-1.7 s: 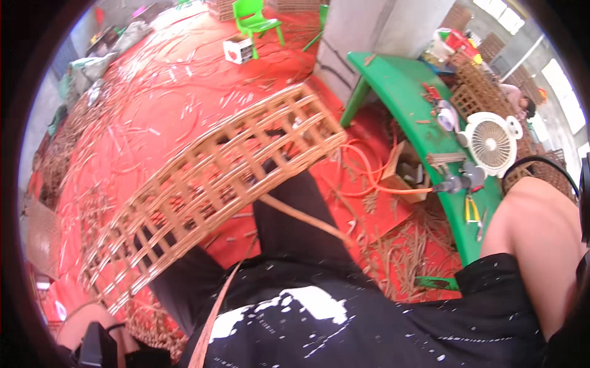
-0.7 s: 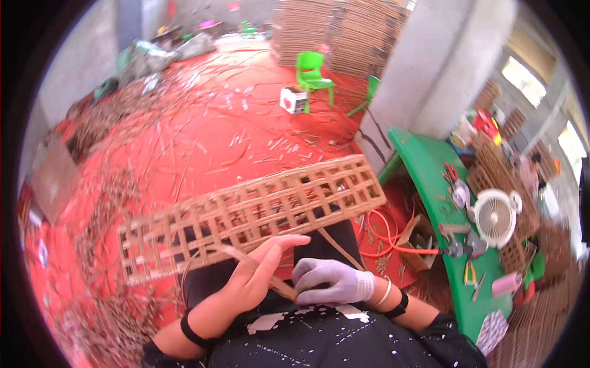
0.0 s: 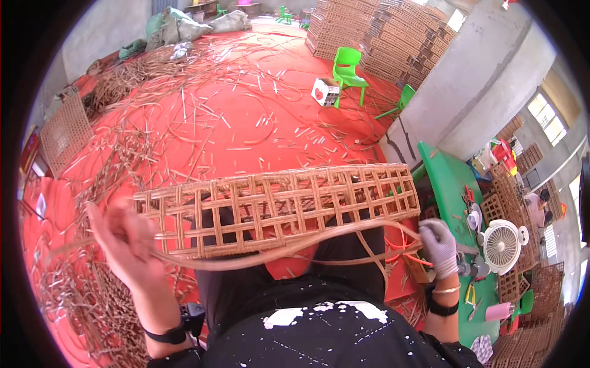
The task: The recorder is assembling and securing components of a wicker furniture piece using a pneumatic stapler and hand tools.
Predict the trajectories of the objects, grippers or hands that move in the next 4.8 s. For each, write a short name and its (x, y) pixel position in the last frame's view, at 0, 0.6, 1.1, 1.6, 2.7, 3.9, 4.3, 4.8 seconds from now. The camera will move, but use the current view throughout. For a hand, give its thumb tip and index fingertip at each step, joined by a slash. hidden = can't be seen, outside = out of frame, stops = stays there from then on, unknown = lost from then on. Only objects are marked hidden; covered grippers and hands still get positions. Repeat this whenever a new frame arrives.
woven wicker lattice basket: (277, 208) (277, 208) (277, 208) (300, 193) (325, 204) (314, 194) (314, 197) (314, 213)
long flat wicker strip: (277, 253) (400, 220) (267, 234) hidden hidden hidden (307, 170) (318, 177)
left hand: (104, 210)/(133, 203) (336, 283)/(335, 249) (269, 265)/(281, 269) (227, 266)/(231, 263) (262, 246)/(266, 253) (293, 210)/(293, 205) (299, 202)/(302, 188) (273, 271)/(275, 261)
right hand: (426, 232)/(430, 220) (351, 259)/(341, 271) (333, 273)/(325, 270) (335, 217)/(317, 219) (401, 220)/(387, 219) (357, 175)/(356, 165) (315, 173)/(315, 162) (312, 183)/(315, 180)

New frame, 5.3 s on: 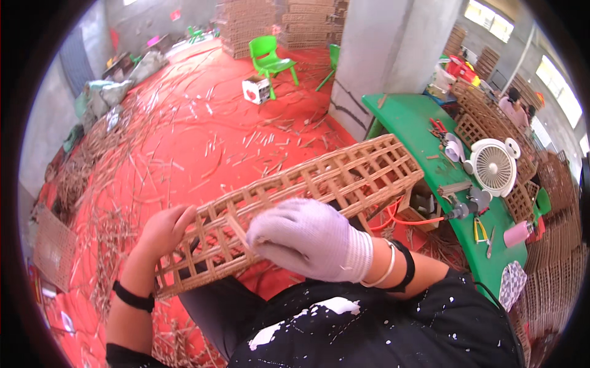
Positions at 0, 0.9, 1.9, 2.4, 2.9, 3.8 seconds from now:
woven wicker lattice basket: (290, 198) (317, 236) (256, 271) (258, 271) (258, 266) (266, 257)
long flat wicker strip: (238, 230) (282, 255) (263, 282) (266, 276) (250, 259) (248, 262)
left hand: (192, 213)/(189, 216) (213, 272)/(204, 254) (231, 269)/(229, 255) (232, 260)/(230, 247) (221, 252)/(223, 238) (237, 248)/(232, 235)
right hand: (261, 253)/(260, 239) (289, 255)/(285, 260) (259, 274)/(266, 278) (261, 258)/(264, 261) (243, 244)/(247, 249) (247, 251)/(257, 248)

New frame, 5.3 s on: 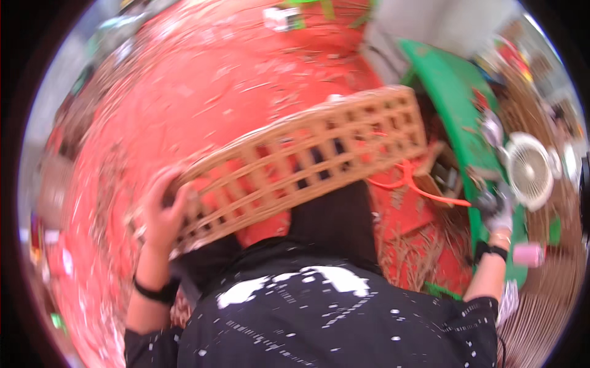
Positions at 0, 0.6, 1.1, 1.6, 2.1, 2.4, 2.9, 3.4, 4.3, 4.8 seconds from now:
woven wicker lattice basket: (281, 166) (224, 193) (210, 201) (205, 209) (195, 212) (193, 212) (198, 208) (198, 207) (196, 210) (201, 209)
gray pneumatic stapler with orange hose: (489, 191) (498, 186) (477, 151) (215, 211) (203, 199) (208, 194) (203, 192) (206, 196) (208, 203) (204, 202)
left hand: (182, 187)/(176, 173) (178, 191)/(165, 182) (188, 189)/(170, 178) (186, 186)/(169, 178) (180, 193)/(172, 182) (181, 193)/(170, 180) (185, 191)/(175, 179) (183, 190)/(174, 177) stops
right hand: (495, 194)/(492, 189) (510, 173)/(508, 175) (471, 195)/(467, 170) (233, 281)/(227, 241) (214, 254)/(222, 227) (219, 245)/(234, 236) (210, 240)/(226, 227) (213, 240)/(227, 230) (212, 245)/(228, 245) (211, 242)/(225, 239)

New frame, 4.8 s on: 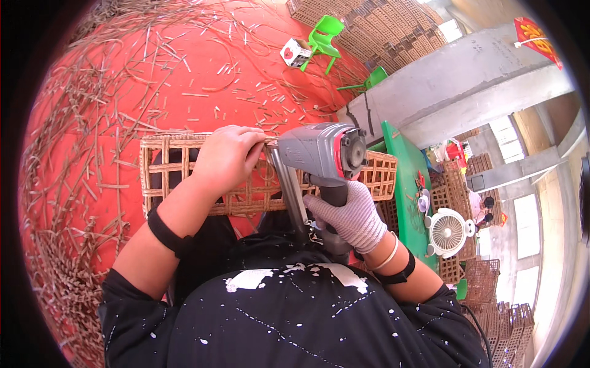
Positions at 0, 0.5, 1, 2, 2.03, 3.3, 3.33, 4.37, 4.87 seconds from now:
woven wicker lattice basket: (269, 177) (273, 179) (297, 176) (304, 174) (303, 174) (310, 173) (309, 174) (293, 171) (284, 170)
long flat wicker strip: hidden hidden (263, 167) hidden hidden hidden hidden hidden (246, 165)
gray pneumatic stapler with orange hose: (318, 170) (318, 166) (430, 199) (416, 235) (416, 235) (417, 248) (414, 246) (411, 235) (413, 237)
left hand: (259, 147)/(261, 137) (255, 145)/(259, 136) (256, 148)/(259, 138) (246, 152)/(247, 144) (244, 152)/(243, 145) (230, 161)/(230, 154) (228, 161)/(229, 155) (247, 174)/(252, 151) (247, 179)/(249, 156)
right hand: (308, 200)/(314, 202) (307, 198)/(308, 190) (421, 209)/(415, 210) (416, 237)/(413, 236) (417, 237)/(414, 236) (416, 246)/(411, 246) (414, 246)/(409, 246) (419, 242)/(411, 247) (420, 246)/(414, 255)

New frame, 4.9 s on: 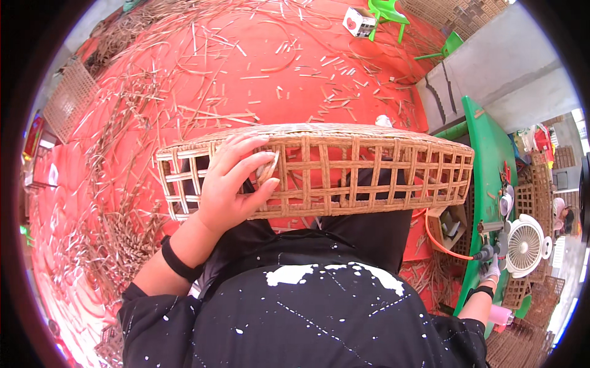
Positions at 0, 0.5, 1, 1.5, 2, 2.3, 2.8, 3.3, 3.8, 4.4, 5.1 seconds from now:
woven wicker lattice basket: (318, 170) (361, 170) (376, 157) (362, 162) (323, 155) (312, 153) (301, 154) (299, 157) (307, 156) (302, 157) (301, 158)
long flat wicker strip: (269, 167) hidden hidden hidden (277, 146) (277, 144) (280, 142) (280, 142) (280, 144) (282, 144) (286, 142)
pointed metal blade tool: hidden hidden (490, 295) (482, 284) (452, 248) (340, 146) (248, 128) (257, 140) (285, 144) (263, 146) (249, 141)
left hand: (272, 182)/(270, 157) (247, 168)/(252, 147) (276, 128)/(275, 115) (268, 136)/(277, 120) (266, 127)/(271, 112) (267, 119)/(270, 111) (270, 118)/(272, 110) (269, 121)/(269, 114) (272, 123)/(271, 112) (273, 122)/(272, 114) (276, 121)/(275, 113)
right hand: (496, 252)/(489, 260) (481, 256)/(488, 254) (479, 287)/(477, 291) (474, 316)/(475, 318) (521, 263)/(522, 265) (399, 200)/(398, 176) (336, 164)/(343, 156) (326, 160)/(330, 154) (328, 175)/(323, 155) (328, 174)/(328, 164) (324, 152)/(327, 146)

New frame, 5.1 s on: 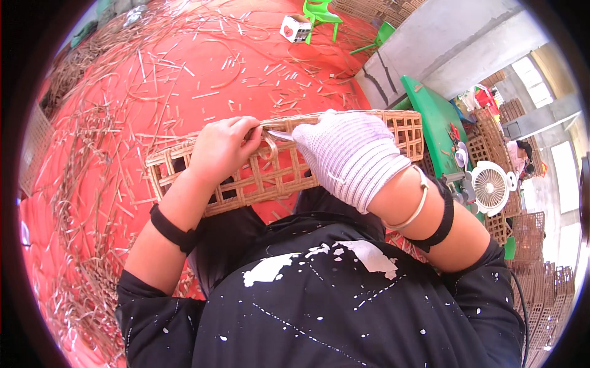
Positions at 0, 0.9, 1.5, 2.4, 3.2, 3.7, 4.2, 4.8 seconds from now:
woven wicker lattice basket: (286, 161) (295, 154) (283, 158) (281, 159) (279, 158) (271, 156) (267, 159) (264, 158)
pointed metal blade tool: (284, 136) (300, 157) (314, 129) (293, 128) (261, 117) (255, 113) (287, 143) (267, 111)
right hand: (313, 148)/(313, 143) (311, 175)/(315, 164) (347, 132)/(342, 121) (327, 141)/(316, 121) (355, 62)/(281, 111) (323, 29)/(282, 85) (319, 24)/(290, 88) (353, 11)/(312, 54)

